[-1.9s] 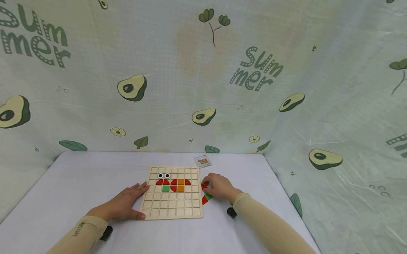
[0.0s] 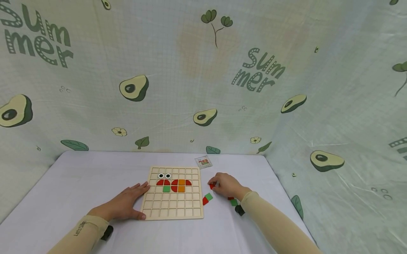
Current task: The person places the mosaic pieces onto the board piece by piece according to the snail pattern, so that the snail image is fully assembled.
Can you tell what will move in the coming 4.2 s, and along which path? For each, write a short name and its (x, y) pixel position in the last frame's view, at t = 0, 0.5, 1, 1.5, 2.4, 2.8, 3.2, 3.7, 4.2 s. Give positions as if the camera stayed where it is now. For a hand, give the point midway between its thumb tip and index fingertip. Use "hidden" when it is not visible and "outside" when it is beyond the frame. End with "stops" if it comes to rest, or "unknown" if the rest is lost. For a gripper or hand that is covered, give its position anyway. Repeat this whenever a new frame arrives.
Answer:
red quarter-circle mosaic piece: (212, 186) (213, 185) (212, 185) (198, 186) (192, 188) (191, 188) (192, 189) (192, 189) (189, 189)
right hand: (212, 190) (212, 190) (211, 188) (196, 189) (191, 190) stops

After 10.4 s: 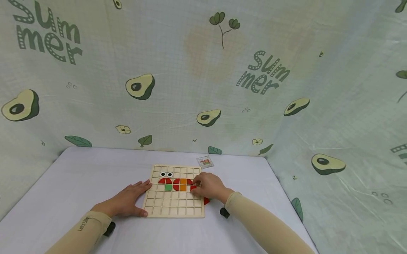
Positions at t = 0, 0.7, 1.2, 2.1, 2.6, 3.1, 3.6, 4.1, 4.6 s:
red quarter-circle mosaic piece: hidden hidden hidden (231, 198) (232, 196) (228, 195) (226, 193) (212, 189) (192, 189)
right hand: (193, 191) (193, 189) (193, 189) (229, 195) (231, 199) (229, 200) (227, 198) (212, 193) (192, 193)

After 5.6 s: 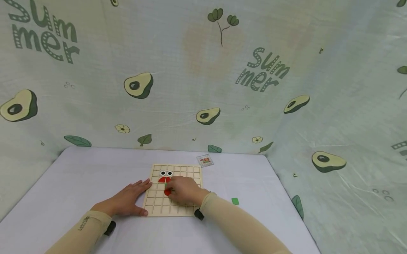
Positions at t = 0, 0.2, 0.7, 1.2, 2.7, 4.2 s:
green square mosaic piece: (235, 201) (235, 201) hidden hidden (235, 200) (179, 191)
right hand: (166, 196) (166, 197) (181, 194) (222, 198) (236, 204) (178, 194)

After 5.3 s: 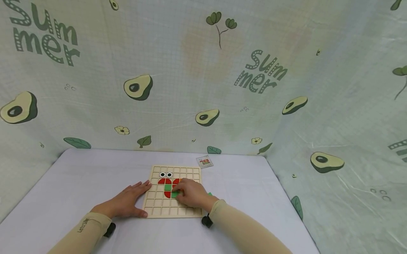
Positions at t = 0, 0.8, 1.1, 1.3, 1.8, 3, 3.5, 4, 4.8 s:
green square mosaic piece: (210, 194) (210, 194) (210, 196) (210, 196) (210, 196) (213, 196) (213, 195) (202, 190) (183, 194)
right hand: (175, 197) (213, 198) (211, 199) (211, 199) (210, 200) (212, 199) (213, 198) (202, 193) (183, 197)

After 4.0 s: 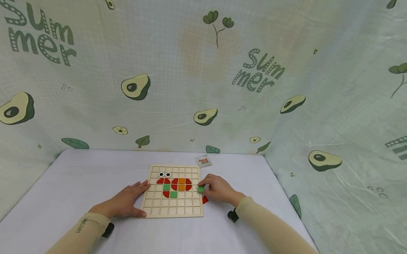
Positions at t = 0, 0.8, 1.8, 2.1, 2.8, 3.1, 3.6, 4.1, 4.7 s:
green square mosaic piece: (201, 189) (182, 194) stops
right hand: (201, 192) (182, 197) (182, 197) (189, 196) (206, 202) stops

